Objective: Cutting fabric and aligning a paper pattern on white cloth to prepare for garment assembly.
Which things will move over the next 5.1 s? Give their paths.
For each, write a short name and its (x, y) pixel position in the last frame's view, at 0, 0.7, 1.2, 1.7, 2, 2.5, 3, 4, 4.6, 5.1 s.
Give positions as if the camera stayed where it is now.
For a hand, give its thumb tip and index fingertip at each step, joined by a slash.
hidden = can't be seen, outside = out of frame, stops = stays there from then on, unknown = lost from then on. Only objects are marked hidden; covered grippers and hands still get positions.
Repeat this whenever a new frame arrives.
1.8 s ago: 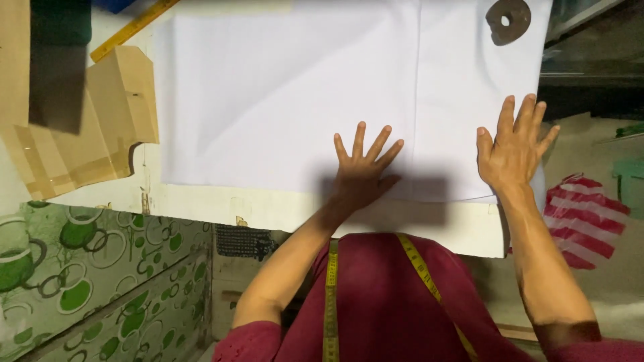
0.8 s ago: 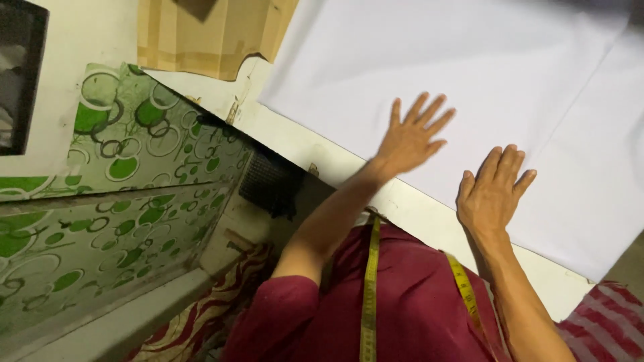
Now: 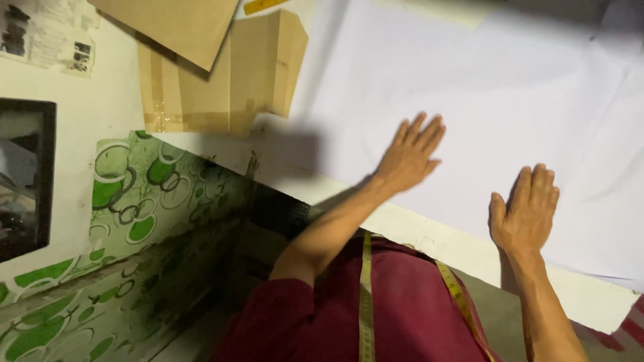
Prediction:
white cloth: (503, 131) (506, 146) (505, 145) (505, 144) (520, 140) (517, 144) (517, 146) (519, 145) (509, 154) (518, 146)
left hand: (441, 161)/(445, 126) (360, 98)/(355, 70) (334, 51)/(314, 45) (372, 47)/(365, 45) (369, 29)/(363, 8) (357, 33)/(349, 21) (355, 16)/outside (387, 36)/(393, 21) (337, 102)/(320, 86) (439, 178)/(445, 145)
right hand: (498, 194)/(527, 168) (500, 208)/(529, 185) (501, 207)/(530, 184) (502, 206)/(531, 184) (502, 205)/(529, 182) (501, 204)/(528, 183) (501, 207)/(531, 182) (490, 198)/(521, 171) (488, 203)/(517, 179) (457, 174)/(472, 142)

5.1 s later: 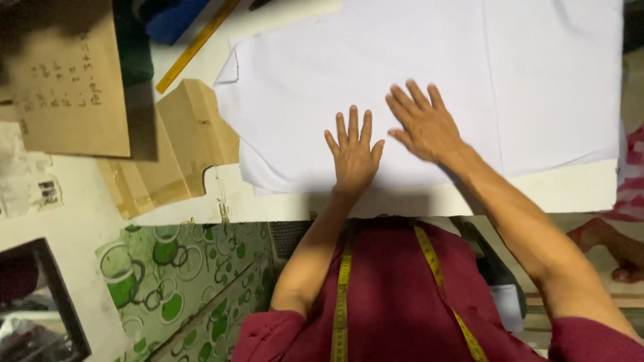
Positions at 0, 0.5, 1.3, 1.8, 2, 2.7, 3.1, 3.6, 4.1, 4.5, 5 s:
white cloth: (428, 80) (417, 80) (358, 71) (357, 79) (346, 86) (348, 88) (372, 79) (416, 94) (416, 89) (416, 106) (418, 108)
taped brown cardboard pattern: (173, 156) (173, 156) (145, 176) (139, 175) stops
left hand: (382, 143)/(368, 112) (347, 144)/(326, 121) (161, 153)/(176, 154) (248, 148)/(240, 154) (242, 160)/(236, 170) (241, 184)/(219, 197) (264, 187)/(246, 172) (244, 169)/(243, 174) (245, 167)/(244, 171) (250, 170)/(240, 174) (249, 169)/(226, 177)
right hand: (388, 132)/(387, 98) (359, 78)/(348, 46) (401, 129)/(418, 95) (397, 131)/(415, 94) (390, 137)/(406, 103) (398, 133)/(416, 97) (418, 125)/(429, 90) (387, 190)/(393, 159) (427, 176)/(432, 160) (507, 171)/(509, 162) (505, 174)/(508, 169)

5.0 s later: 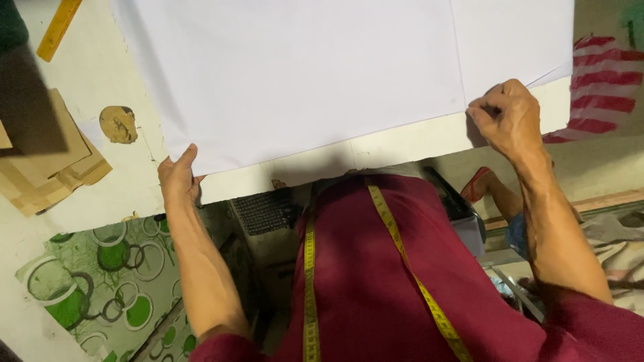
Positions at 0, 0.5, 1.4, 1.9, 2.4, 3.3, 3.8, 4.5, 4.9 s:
white cloth: (377, 45) (378, 51) (371, 58) (369, 57) (368, 59) (367, 59) (358, 60) (355, 25) (356, 13)
left hand: (194, 145)/(169, 158) (194, 143)/(192, 146) (204, 137)/(181, 130) (320, 138)/(316, 145) (318, 142)/(316, 148) (329, 157)/(327, 146) (328, 161)/(328, 143) stops
right hand: (471, 109)/(474, 104) (457, 95)/(481, 113) (405, 112)/(413, 101) (349, 136)/(348, 134) (344, 137)/(344, 137) (332, 138)/(327, 137) (329, 136)/(309, 127) (337, 140)/(324, 128) (344, 136)/(322, 119)

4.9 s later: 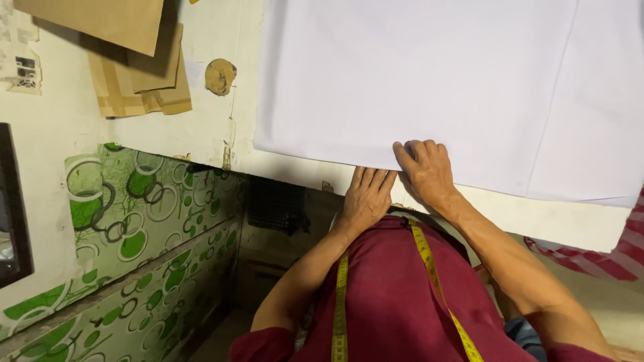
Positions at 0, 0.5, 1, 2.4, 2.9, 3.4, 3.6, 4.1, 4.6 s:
white cloth: (478, 75) (478, 70) (474, 73) (479, 68) (477, 84) (466, 81) (462, 79) (449, 76) (456, 78)
left hand: (387, 189)/(398, 170) (386, 190)/(396, 171) (385, 189)/(393, 172) (381, 183)/(391, 171) (381, 187)/(395, 184) (384, 183)/(398, 168) (385, 184)/(396, 167) (382, 184)/(391, 165) (384, 185)/(391, 164)
right hand: (405, 171)/(397, 148) (398, 121)/(398, 107) (406, 13)/outside (412, 10)/outside (417, 20)/(419, 11) unknown

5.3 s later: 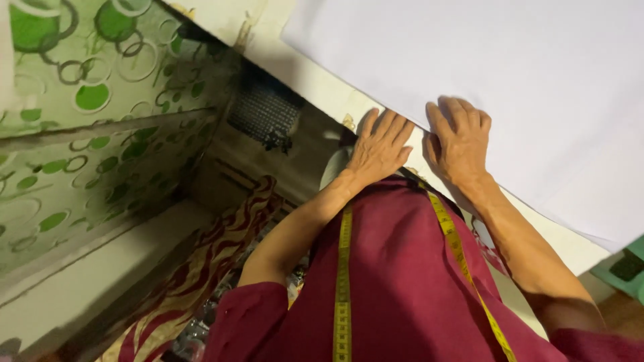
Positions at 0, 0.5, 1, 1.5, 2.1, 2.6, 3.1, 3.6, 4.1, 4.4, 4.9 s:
white cloth: (558, 65) (537, 55) (527, 50) (534, 54) (526, 44) (532, 38) (540, 71) stops
left hand: (410, 145)/(417, 119) (389, 126)/(386, 96) (353, 104)/(350, 76) (336, 95)/(332, 68) (299, 30)/(284, 46) (300, 27)/(295, 20) (292, 31)/(279, 9) (358, 57)/(343, 17) (363, 59)/(345, 13) (359, 68)/(345, 15) (361, 56)/(344, 9)
right hand: (432, 131)/(428, 108) (410, 112)/(404, 81) (361, 87)/(357, 69) (356, 85)/(350, 71) (343, 104)/(345, 63) (340, 110)/(344, 60) (341, 109)/(340, 62) (338, 76)/(337, 31) outside (365, 74)/(388, 33) (608, 215)/(639, 212)

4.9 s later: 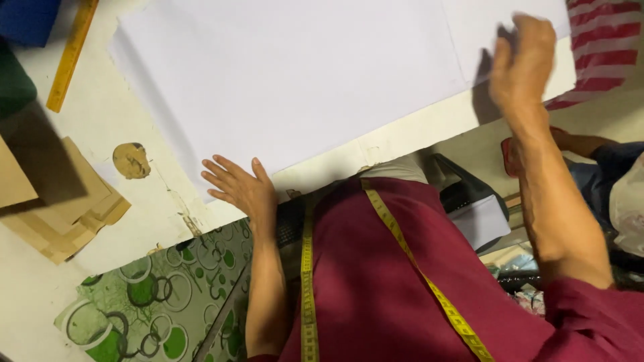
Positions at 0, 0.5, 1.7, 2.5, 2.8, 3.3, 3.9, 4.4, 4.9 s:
left hand: (252, 160)/(212, 158) (255, 155)/(223, 144) (350, 147)/(348, 128) (337, 144)/(337, 152) (336, 144)/(339, 155) (341, 148)/(340, 155) (343, 152)/(343, 156) (333, 163)/(340, 161) (50, 226)/(74, 198)
right hand: (504, 41)/(515, 16) (456, 84)/(478, 100) (385, 134)/(373, 109) (382, 131)/(372, 117) (381, 130)/(370, 115) (384, 133)/(372, 117) (354, 116)/(348, 81) (336, 125)/(324, 84) (338, 123)/(325, 85)

